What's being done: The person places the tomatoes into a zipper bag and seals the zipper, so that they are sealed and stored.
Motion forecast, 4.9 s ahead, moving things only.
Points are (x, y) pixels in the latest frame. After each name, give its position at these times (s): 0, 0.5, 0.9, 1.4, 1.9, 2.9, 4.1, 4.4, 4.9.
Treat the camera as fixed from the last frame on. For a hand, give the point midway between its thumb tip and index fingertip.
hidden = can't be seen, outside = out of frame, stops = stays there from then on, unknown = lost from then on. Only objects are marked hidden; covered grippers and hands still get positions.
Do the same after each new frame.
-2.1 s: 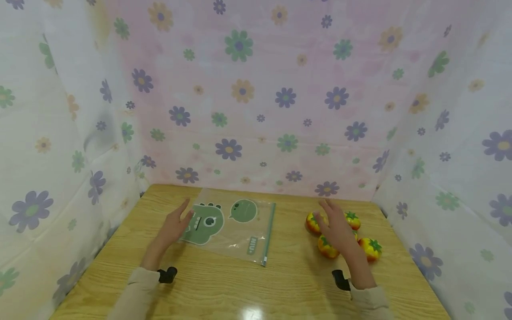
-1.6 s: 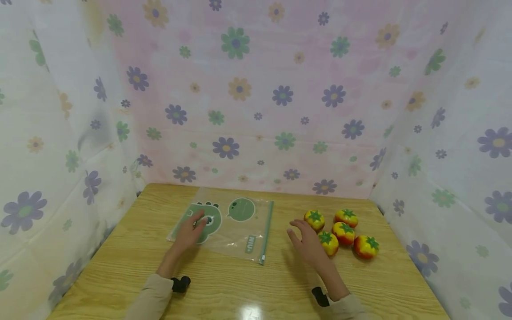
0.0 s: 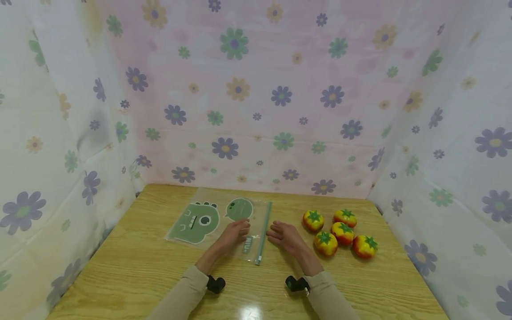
right hand: (280, 224) (270, 225) (265, 227) (260, 228) stops

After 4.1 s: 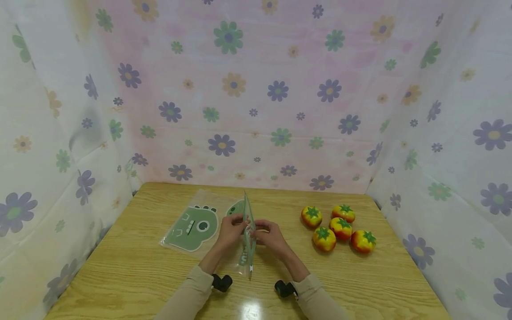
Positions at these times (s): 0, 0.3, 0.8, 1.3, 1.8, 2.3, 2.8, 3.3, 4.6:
left hand: (254, 220) (251, 220) (250, 218) (245, 216) (237, 214) (229, 210) (229, 210) (220, 209) (229, 218)
right hand: (255, 228) (255, 229) (257, 228) (259, 228) (264, 228) (267, 228) (268, 229) (271, 229) (266, 227)

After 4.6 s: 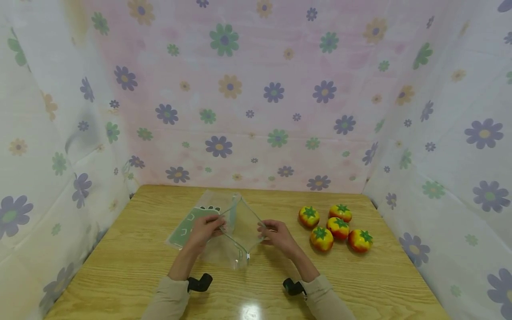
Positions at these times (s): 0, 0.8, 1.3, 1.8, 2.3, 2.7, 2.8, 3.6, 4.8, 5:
left hand: (227, 219) (237, 217) (240, 219) (241, 220) (243, 218) stops
right hand: (264, 228) (259, 224) (258, 226) (258, 228) (258, 228) (260, 228) (263, 227) (307, 219) (326, 237) (322, 236)

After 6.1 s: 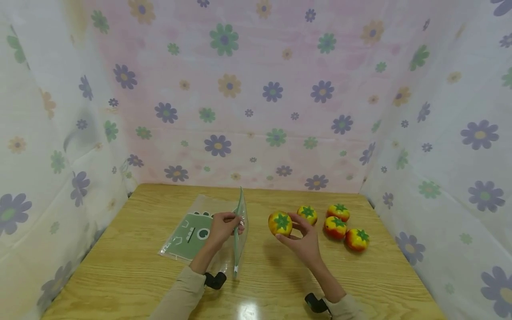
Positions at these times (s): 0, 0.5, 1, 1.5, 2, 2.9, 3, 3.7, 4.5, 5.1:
red and yellow tomato: (280, 224) (255, 221) (253, 222) (255, 223) (256, 226) (253, 233) (252, 234) (251, 232) (242, 236) (240, 239)
right hand: (287, 226) (262, 223) (259, 223) (261, 225) (263, 227) (258, 233) (259, 235) (257, 233) stops

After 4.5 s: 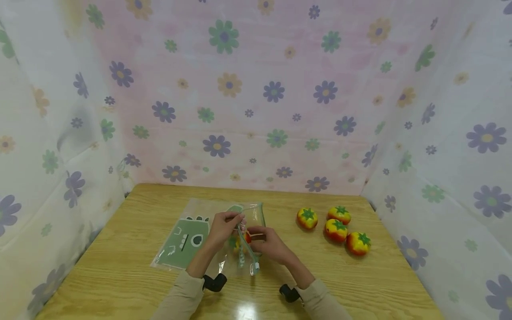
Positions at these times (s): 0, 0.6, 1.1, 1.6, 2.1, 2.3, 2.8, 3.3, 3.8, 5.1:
red and yellow tomato: (307, 218) (307, 218) (307, 218) (307, 218) (306, 218) (306, 218) (305, 217) (302, 218) (300, 221) (276, 223)
right hand: (253, 237) (255, 234) (280, 219) (307, 213) (314, 216) (314, 216) (311, 216) (310, 217) (308, 220) (285, 223)

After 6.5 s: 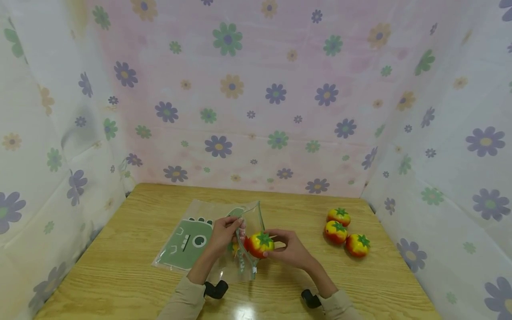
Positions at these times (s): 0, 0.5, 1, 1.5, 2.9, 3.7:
red and yellow tomato: (261, 244) (257, 248) (253, 246) (251, 244) (246, 238) (245, 236)
right hand: (267, 244) (263, 249) (258, 247) (257, 246) (253, 239) (253, 237)

